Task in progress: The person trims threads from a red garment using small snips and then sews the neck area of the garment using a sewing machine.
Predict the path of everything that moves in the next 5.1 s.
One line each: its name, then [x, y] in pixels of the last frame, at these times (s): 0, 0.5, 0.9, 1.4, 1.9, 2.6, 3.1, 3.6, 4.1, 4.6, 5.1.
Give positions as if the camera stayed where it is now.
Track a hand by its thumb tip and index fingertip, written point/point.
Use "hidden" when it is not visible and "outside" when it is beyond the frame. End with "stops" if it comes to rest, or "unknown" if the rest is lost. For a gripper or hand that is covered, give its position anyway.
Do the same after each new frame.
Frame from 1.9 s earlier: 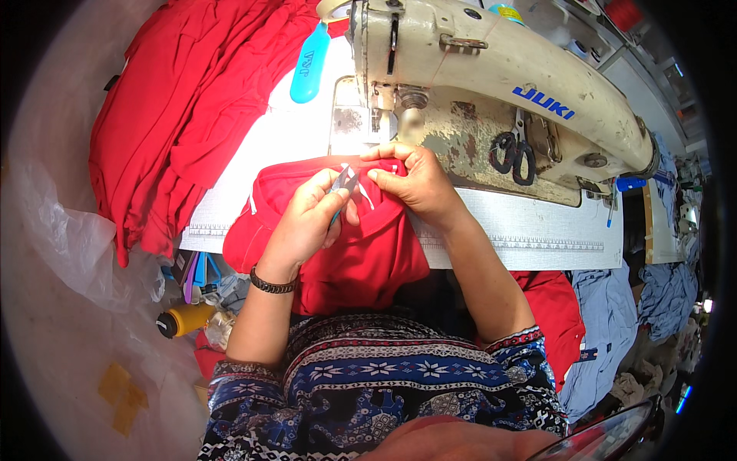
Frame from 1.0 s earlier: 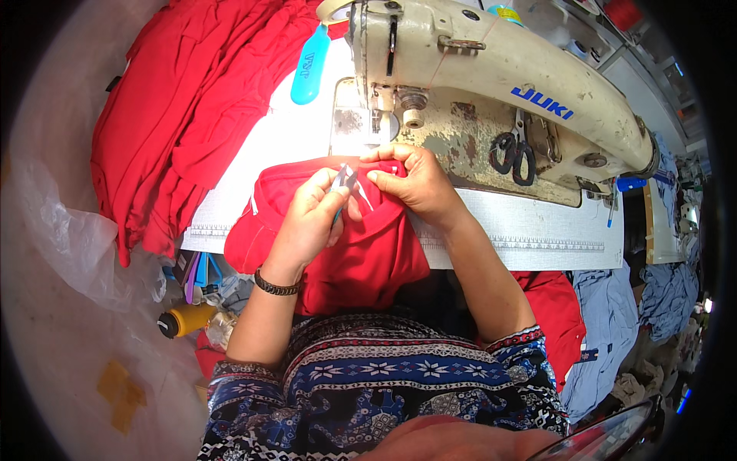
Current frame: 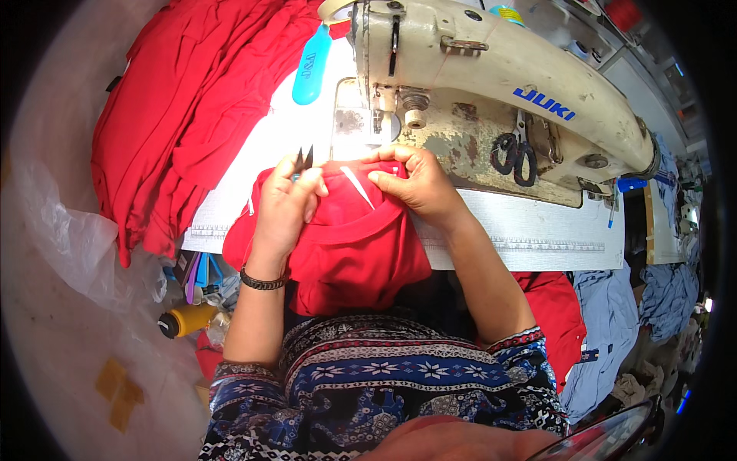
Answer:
red garment with white neck tape: [340, 242] [342, 242] [342, 242] [344, 244] [336, 244] [328, 234] [348, 245] [324, 228] [342, 260] [297, 248] [72, 170]
teal thread snips: [302, 165] [313, 173] [318, 197] [329, 189] [290, 180] [320, 200] [340, 215] [489, 192] [498, 190] stops
left hand: [316, 174]/[318, 163] [332, 161]/[333, 156] [333, 193]/[328, 167] [344, 187]/[351, 166] [322, 171]/[321, 154] [469, 277]/[487, 265] [335, 224]/[340, 196] [475, 218]/[489, 196] [372, 256]/[357, 239] [223, 228]/[224, 215] unknown
right hand: [371, 177]/[362, 164] [372, 168]/[365, 164] [370, 177]/[363, 167] [369, 178]/[360, 165] [368, 179]/[360, 166] [386, 176]/[379, 166] [391, 169]/[394, 166] [520, 149]/[521, 141] [390, 206]/[344, 202] [344, 207]/[338, 204] unknown

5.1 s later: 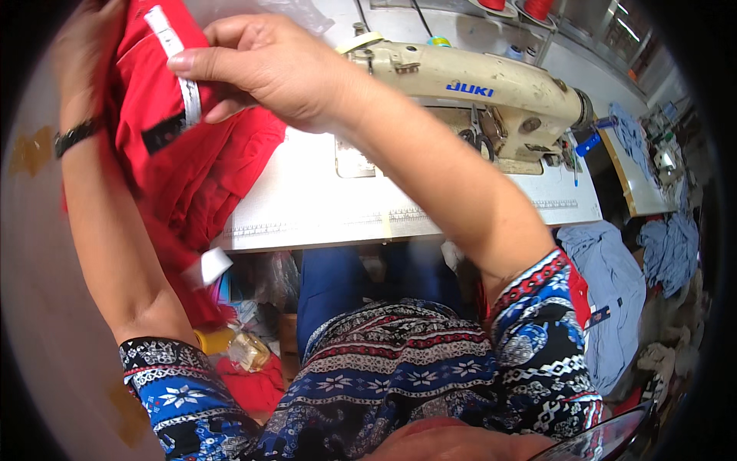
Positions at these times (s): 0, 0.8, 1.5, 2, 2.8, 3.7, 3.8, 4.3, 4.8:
red garment with white neck tape: [150, 144] [332, 202] [333, 183] [308, 162] [296, 169] [282, 181] stops
left hand: outside [353, 143]/[353, 138] [330, 140]/[332, 118] [220, 153]/[235, 125] [362, 178]/[367, 154] stops
right hand: [172, 64]/[175, 79] [378, 200]/[367, 195] [387, 183]/[370, 172] [381, 191]/[368, 179] [383, 200]/[372, 185] [379, 174]/[385, 160] [379, 175]/[386, 159] [377, 172]/[386, 156] [573, 99]/[571, 88]

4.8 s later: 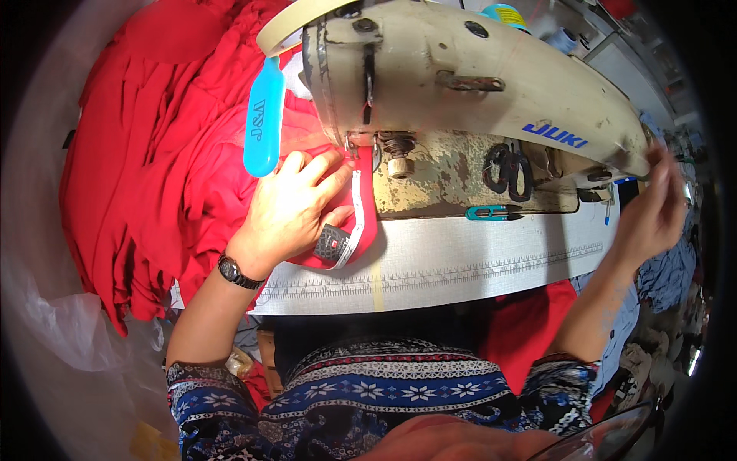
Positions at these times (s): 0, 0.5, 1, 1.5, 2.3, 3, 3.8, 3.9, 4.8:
red garment with white neck tape: [236, 198] [232, 197] [232, 196] [231, 198] [253, 215] [231, 193] [229, 185] [228, 185] [221, 191]
sewing machine handwheel: [648, 150] [649, 154] [653, 157] [654, 156] [658, 164] stops
left hand: [346, 210]/[346, 166] [347, 209]/[347, 165] [349, 209]/[348, 165] [348, 210]/[347, 166] [345, 234]/[355, 220] [336, 197]/[339, 160] [328, 182]/[343, 152] [328, 182]/[343, 151] [305, 181]/[312, 154]
right hand: [663, 167]/[662, 146] [658, 133]/[648, 127] [665, 158]/[656, 140] [661, 171]/[658, 153] [397, 211]/[382, 189] [376, 204]/[366, 193] [377, 201]/[366, 195] [377, 200]/[366, 194] [383, 190]/[371, 178]

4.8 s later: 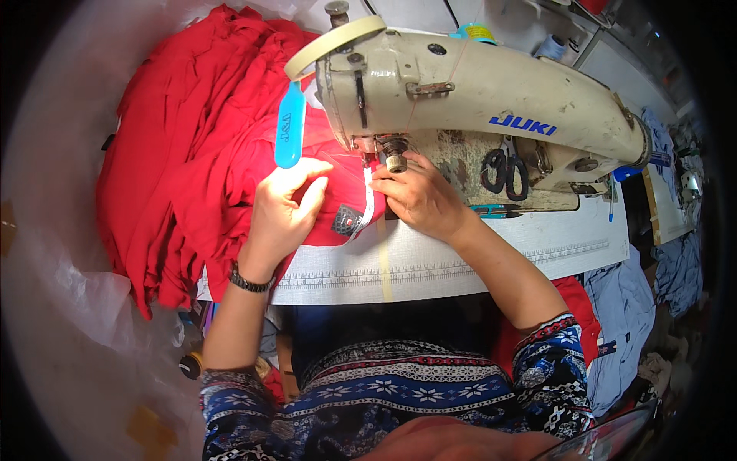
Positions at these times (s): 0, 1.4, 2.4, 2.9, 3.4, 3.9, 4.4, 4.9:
red garment with white neck tape: [248, 196] [251, 216] [255, 215] [261, 215] [263, 213] [248, 214] [282, 212] [282, 212]
left hand: [319, 187]/[325, 164] [355, 187]/[357, 166] [350, 163]/[349, 157] [360, 181]/[358, 185] [363, 206]/[359, 215] [343, 197]/[343, 173] [395, 227]/[405, 205] [487, 215]/[488, 209]
right hand: [389, 196]/[377, 186] [377, 199]/[361, 189] [370, 215]/[357, 201] [367, 233]/[372, 232] [376, 207]/[375, 202] [386, 171]/[380, 166] [372, 227]/[364, 220] [402, 311]/[396, 302]

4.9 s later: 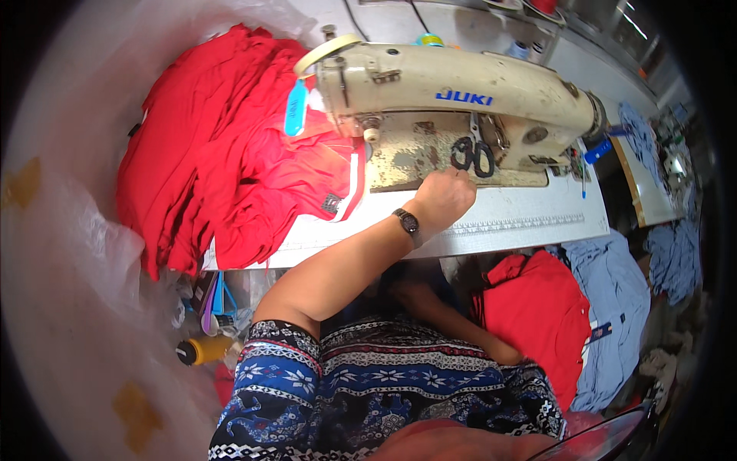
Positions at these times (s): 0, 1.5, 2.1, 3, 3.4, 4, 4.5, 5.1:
red garment with white neck tape: [282, 190] [282, 190] [282, 190] [263, 181] [266, 176] [261, 179] [264, 176] [266, 175]
teal thread snips: hidden [404, 205] [402, 222] [446, 172] stops
sewing machine handwheel: [595, 119] [595, 119] [595, 119] [607, 117] [609, 121] [575, 100] [546, 88] [546, 88]
left hand: [459, 195]/[459, 191] [404, 214]/[398, 207] [388, 215]/[404, 198] [346, 159]/[341, 159] [349, 158]/[345, 159] [350, 155]/[347, 157] stops
right hand: [390, 294]/[384, 287] [413, 197]/[414, 197] [403, 205]/[407, 204] [596, 90]/[595, 98] [616, 146]/[614, 141] [595, 119]/[596, 110] [370, 153]/[371, 145] [368, 157]/[371, 148]

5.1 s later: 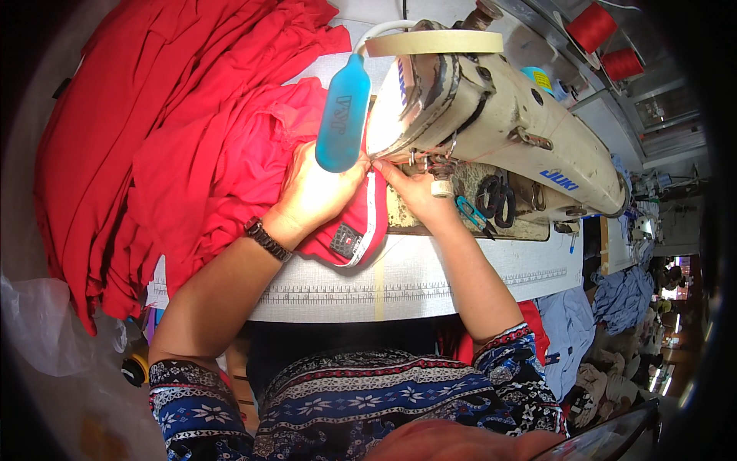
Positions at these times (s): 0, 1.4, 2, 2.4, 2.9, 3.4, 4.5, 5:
red garment with white neck tape: [242, 179] [245, 181] [245, 180] [246, 181] [248, 181] [247, 181] [247, 180] [300, 213]
left hand: [368, 162]/[353, 168] [369, 169]/[363, 162] [364, 166]/[357, 166] [364, 166]/[354, 167] [367, 165]/[351, 170] [368, 163]/[354, 171] [365, 167]/[364, 165] [307, 165]/[316, 152]
right hand: [379, 167]/[384, 154] [376, 173]/[379, 164] [380, 166]/[384, 158] [382, 165]/[385, 158] [384, 165]/[384, 157] [381, 167]/[386, 157] [385, 170]/[386, 158] [424, 149]/[416, 129]

